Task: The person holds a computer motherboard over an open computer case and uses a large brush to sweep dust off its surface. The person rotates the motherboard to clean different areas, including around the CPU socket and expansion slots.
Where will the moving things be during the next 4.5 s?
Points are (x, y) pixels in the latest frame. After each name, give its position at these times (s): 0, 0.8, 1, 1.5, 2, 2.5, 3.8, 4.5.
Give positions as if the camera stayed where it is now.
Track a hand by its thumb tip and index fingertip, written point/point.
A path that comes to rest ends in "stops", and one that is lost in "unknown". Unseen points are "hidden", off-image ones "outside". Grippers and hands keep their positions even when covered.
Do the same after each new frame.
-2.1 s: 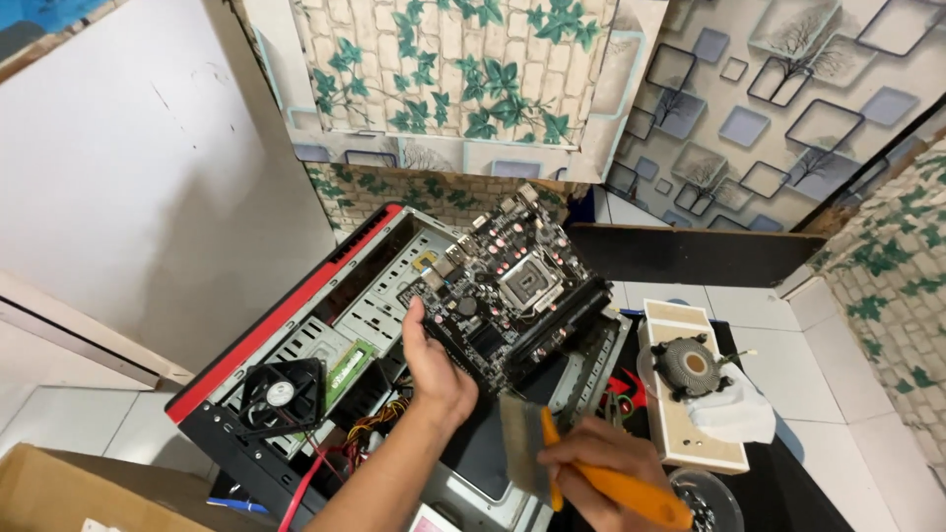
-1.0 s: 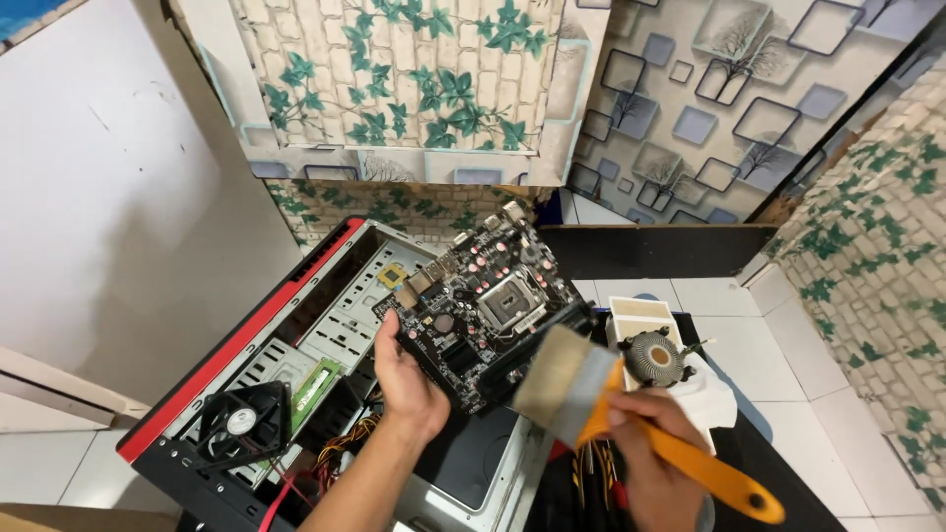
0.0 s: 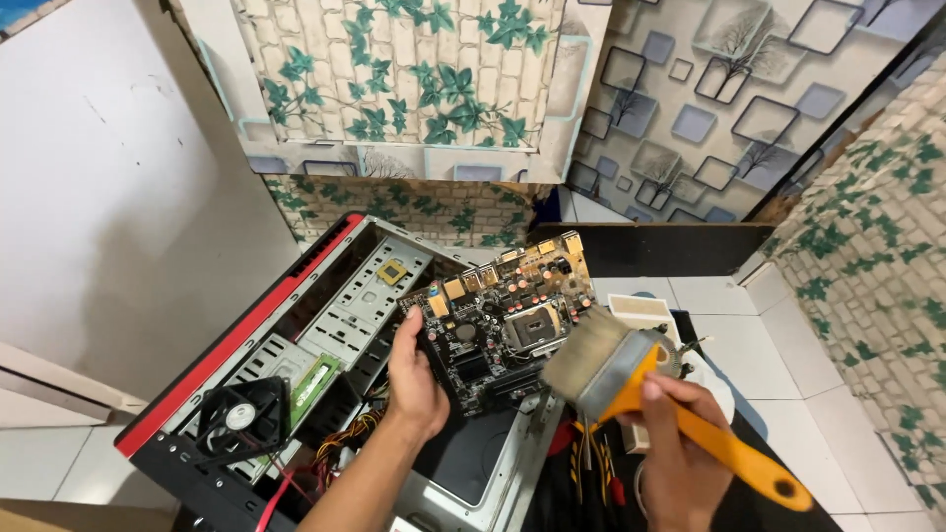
black computer motherboard: (503, 322) (523, 338) (516, 340) (531, 361) (536, 374) (536, 377) (509, 320) (485, 311)
wide paintbrush with orange handle: (655, 396) (695, 380) (694, 370) (671, 373) (661, 395) (651, 398) (594, 439) (680, 393)
left hand: (413, 313)/(411, 310) (433, 319)/(430, 309) (430, 317)/(445, 307) (450, 315)/(448, 311) (456, 319)/(451, 316) (464, 318)/(457, 314) (495, 343)/(495, 343) (474, 330)/(423, 314)
right hand: (670, 382)/(669, 384) (684, 385)/(688, 384) (679, 375)/(681, 373) (673, 374)/(651, 374) (649, 377)/(638, 394) (603, 397)/(636, 397) (554, 403)/(584, 417) (692, 436)/(674, 402)

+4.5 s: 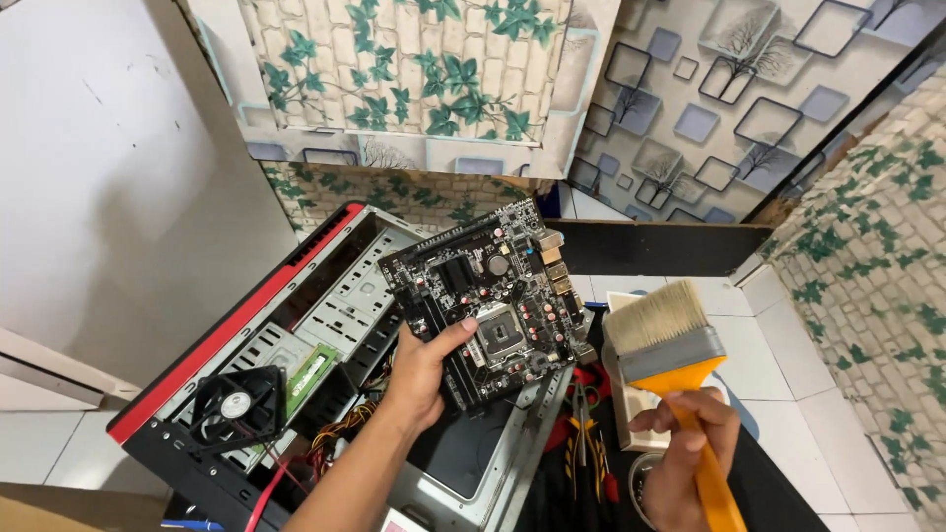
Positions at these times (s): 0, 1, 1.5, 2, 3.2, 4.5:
black computer motherboard: (486, 304) (467, 298) (460, 292) (459, 292) (460, 294) (466, 298)
wide paintbrush with orange handle: (683, 392) (604, 405) (605, 404) (568, 431) (594, 409) (603, 417)
left hand: (476, 323)/(424, 306) (459, 313)/(409, 316) (457, 310)/(385, 331) (450, 308)/(382, 333) (456, 309)/(385, 330) (461, 312)/(389, 328)
right hand: (695, 435)/(676, 401) (593, 421)/(576, 408) (595, 422)/(584, 411) (568, 435)/(553, 421) (587, 431)/(580, 418) (596, 428)/(586, 421)

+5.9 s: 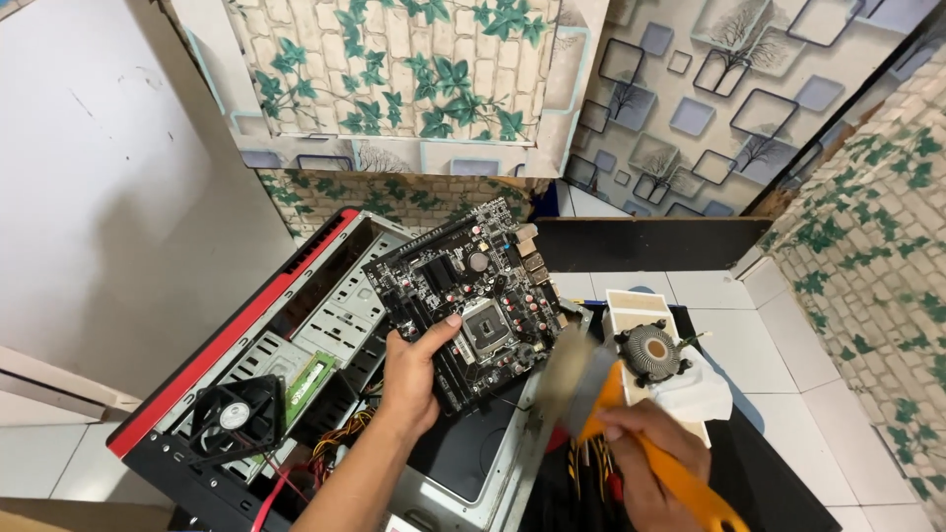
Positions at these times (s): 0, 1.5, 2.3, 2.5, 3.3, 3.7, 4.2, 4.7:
black computer motherboard: (467, 306) (476, 316) (485, 316) (489, 322) (482, 327) (485, 328) (497, 339) (491, 335)
wide paintbrush with orange handle: (615, 418) (636, 406) (645, 385) (652, 386) (631, 413) (680, 395) (619, 396) (657, 390)
left hand: (460, 319)/(389, 335) (469, 328)/(431, 318) (473, 328)/(406, 328) (472, 332)/(457, 320) (480, 338)/(408, 330) (481, 338)/(415, 325) (489, 347)/(458, 335) (485, 340)/(437, 326)
right hand: (612, 424)/(597, 416) (624, 421)/(615, 405) (646, 402)/(656, 381) (643, 403)/(638, 395) (627, 421)/(616, 412) (673, 410)/(663, 405) (607, 413)/(595, 403) (643, 408)/(634, 402)

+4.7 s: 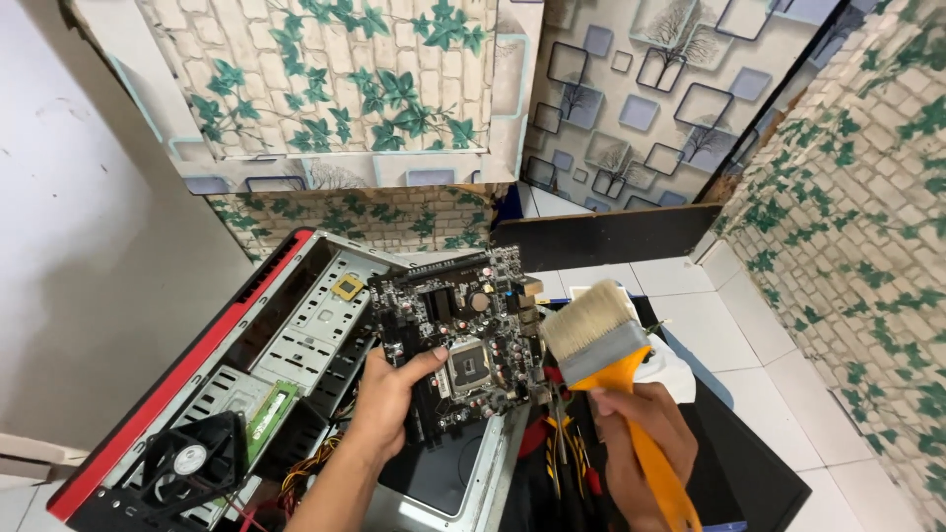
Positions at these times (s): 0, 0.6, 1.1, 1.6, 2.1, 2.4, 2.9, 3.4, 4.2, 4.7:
black computer motherboard: (455, 344) (458, 344) (453, 343) (464, 358) (459, 369) (441, 388) (402, 383) (408, 390) (423, 382) (427, 383)
wide paintbrush with orange handle: (616, 384) (630, 373) (623, 373) (577, 383) (554, 387) (509, 410) (548, 396) (552, 392) (548, 396) (564, 380)
left hand: (448, 351)/(402, 341) (449, 352)/(413, 347) (444, 351)/(393, 336) (435, 345)/(383, 341) (415, 321)/(387, 321) (400, 313)/(401, 319) (359, 301)/(356, 312) (373, 308)/(359, 323) (399, 317)/(361, 352) (403, 319)/(367, 347)
right hand: (605, 403)/(596, 398) (618, 385)/(611, 378) (618, 380)/(608, 371) (545, 396)/(566, 398) (513, 415)/(539, 416) (458, 450)/(496, 445) (555, 420)/(542, 403) (555, 414)/(547, 397) (552, 417)/(536, 399) (562, 407)/(553, 388)

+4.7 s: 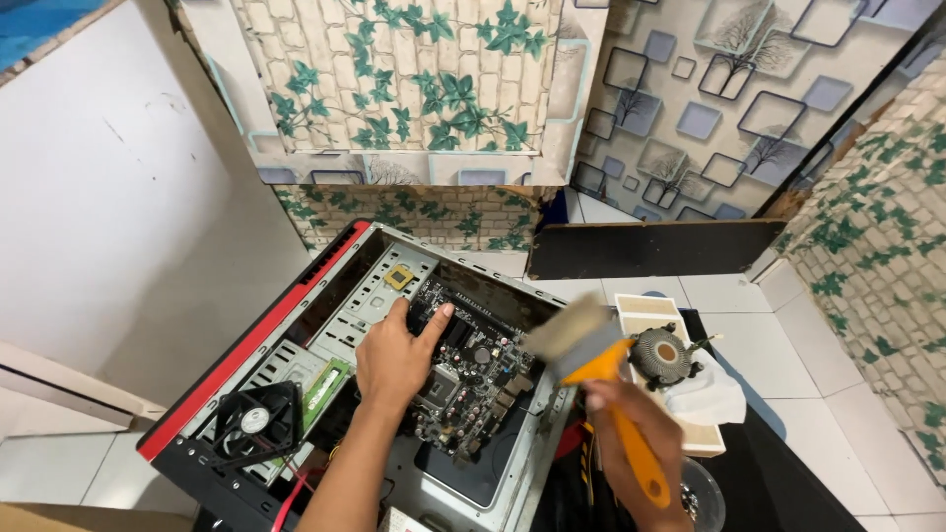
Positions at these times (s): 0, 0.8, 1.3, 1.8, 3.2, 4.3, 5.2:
wide paintbrush with orange handle: (605, 380) (628, 377) (616, 380) (618, 383) (580, 384) (600, 378) (505, 389)
left hand: (449, 309)/(412, 333) (453, 312)/(415, 312) (456, 315)/(418, 317) (458, 316)/(414, 306) (471, 325)/(427, 317) (457, 315)/(414, 314) (460, 315)/(420, 324)
right hand: (601, 407)/(593, 387) (622, 395)/(615, 380) (607, 399)/(604, 382) (623, 396)/(617, 383) (579, 411)/(593, 375) (586, 408)/(584, 378) (496, 432)/(491, 400)

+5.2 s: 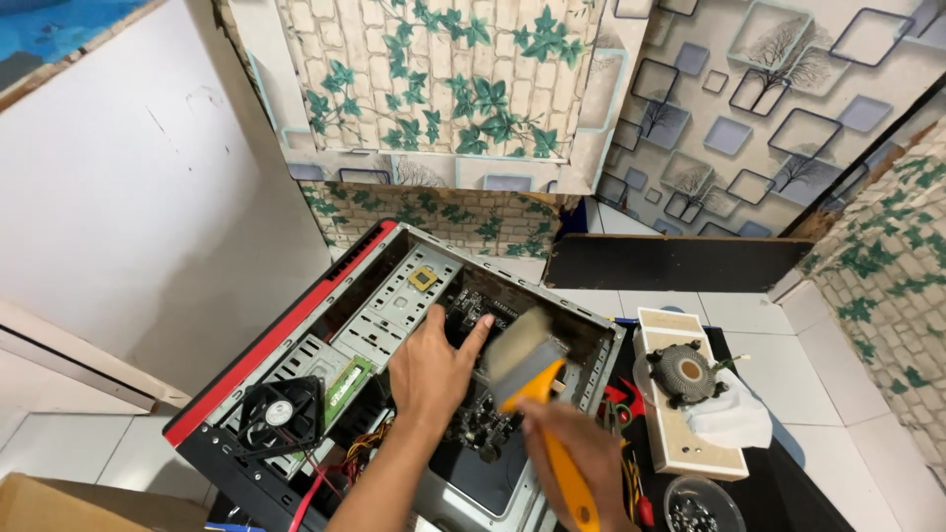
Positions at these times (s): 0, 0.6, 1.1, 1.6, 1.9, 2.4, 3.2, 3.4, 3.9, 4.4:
black computer motherboard: (488, 372) (493, 359) (482, 360) (476, 350) (478, 348) (471, 344) (492, 355) (497, 359) (503, 356) (509, 356)
wide paintbrush with orange handle: (537, 399) (523, 451) (521, 448) (534, 453) (516, 474) (615, 391) (594, 376) (595, 378) (602, 375) (610, 377)
left hand: (488, 320)/(446, 327) (479, 313)/(440, 328) (467, 305)/(432, 318) (452, 297)/(421, 312) (449, 297)/(417, 307) (435, 290)/(396, 296) (458, 295)/(415, 302) (463, 297)/(418, 301) (457, 297)/(429, 298) (469, 304)/(434, 292)
right hand: (525, 441)/(522, 409) (537, 479)/(504, 449) (517, 479)/(503, 454) (532, 489)/(518, 466) (519, 489)/(501, 477) (572, 418)/(594, 404) (547, 404)/(575, 394) (551, 402)/(579, 395) (558, 400)/(587, 393) (564, 401)/(593, 392)

